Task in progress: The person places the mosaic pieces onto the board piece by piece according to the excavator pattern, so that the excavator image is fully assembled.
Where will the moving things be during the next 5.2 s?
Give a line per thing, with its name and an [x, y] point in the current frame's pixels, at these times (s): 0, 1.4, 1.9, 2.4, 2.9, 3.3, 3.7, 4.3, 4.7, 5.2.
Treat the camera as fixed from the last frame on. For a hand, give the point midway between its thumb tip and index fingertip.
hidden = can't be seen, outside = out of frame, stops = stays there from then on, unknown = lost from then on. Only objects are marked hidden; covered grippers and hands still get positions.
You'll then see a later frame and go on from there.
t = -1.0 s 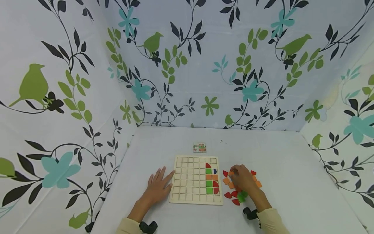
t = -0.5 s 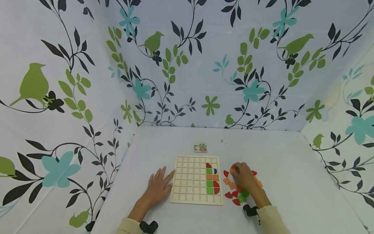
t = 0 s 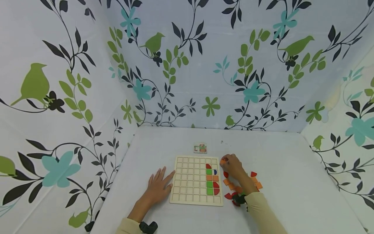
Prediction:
orange square tile: [223, 162] [203, 166] stops
red quarter-circle tile: [254, 174] [254, 174] [254, 174] [254, 174] [254, 174] [249, 170] [244, 166] [240, 166] [238, 166] [235, 166]
right hand: [218, 161] [198, 166] [198, 166] [206, 164] [250, 173] [244, 171] [238, 167] [234, 166] [233, 167] [229, 167]

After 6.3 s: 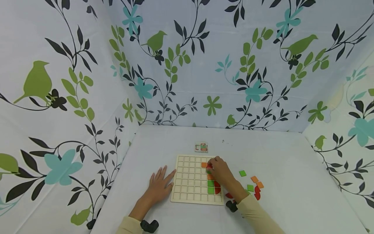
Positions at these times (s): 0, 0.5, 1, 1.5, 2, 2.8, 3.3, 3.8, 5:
red quarter-circle tile: [210, 165] [205, 168] [205, 169] stops
green square tile: [243, 173] [243, 173] [243, 173] [243, 173] [243, 173] [242, 172] [239, 172] [230, 166] [204, 176]
right hand: [204, 167] [200, 170] [200, 171] [199, 172] [200, 172] [236, 171] [235, 172] [225, 166] [200, 178]

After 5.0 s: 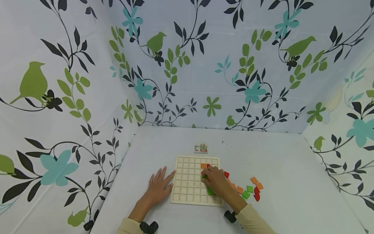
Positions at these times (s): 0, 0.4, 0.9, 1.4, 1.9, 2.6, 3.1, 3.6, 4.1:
orange square tile: [254, 180] [254, 180] [252, 178] [250, 176] [246, 176] [234, 171] [209, 176] [203, 184] [203, 184]
right hand: [199, 178] [202, 178] [242, 173] [244, 175] [242, 176] [230, 171] [204, 179] [199, 186] [199, 184]

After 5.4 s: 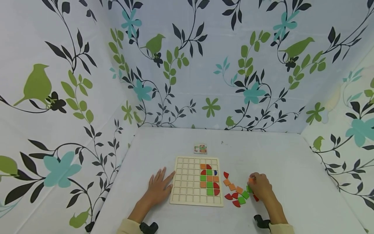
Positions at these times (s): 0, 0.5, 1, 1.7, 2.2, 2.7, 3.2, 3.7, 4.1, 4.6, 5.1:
orange square tile: [251, 180] [250, 180] [238, 176] [207, 186] [203, 190] stops
red quarter-circle tile: [226, 175] [226, 175] [226, 175] [226, 175] [226, 175] [226, 175] [225, 174] [225, 173] [225, 172] [224, 171] [218, 161]
right hand: [247, 180] [244, 180] [233, 177] [202, 185] [198, 193] [198, 193] [214, 176] [220, 173] [220, 172] [219, 172] [213, 162]

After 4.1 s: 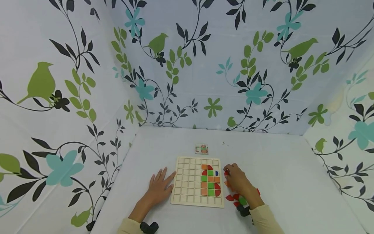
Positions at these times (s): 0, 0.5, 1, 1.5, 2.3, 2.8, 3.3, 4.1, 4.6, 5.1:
red quarter-circle tile: [227, 173] [225, 171] [220, 162] [199, 165] stops
orange square tile: [227, 183] [227, 183] [227, 183] [227, 183] [227, 183] [227, 183] [227, 183] [226, 179] [227, 174] [219, 166]
right hand: [221, 173] [221, 172] [214, 163] [195, 166] [194, 168] [207, 170] [230, 186] [223, 179] [223, 174] [215, 166]

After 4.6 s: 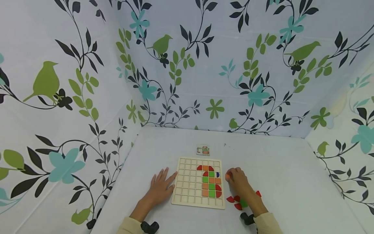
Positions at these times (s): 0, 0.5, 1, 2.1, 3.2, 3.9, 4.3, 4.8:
orange square tile: [228, 175] [220, 167] [199, 171] stops
orange square tile: [234, 186] [234, 186] [234, 186] [234, 186] [234, 182] [226, 174] [219, 171] [199, 178]
right hand: [223, 175] [216, 167] [195, 174] [198, 174] [230, 183] [221, 174] [214, 170] [195, 179]

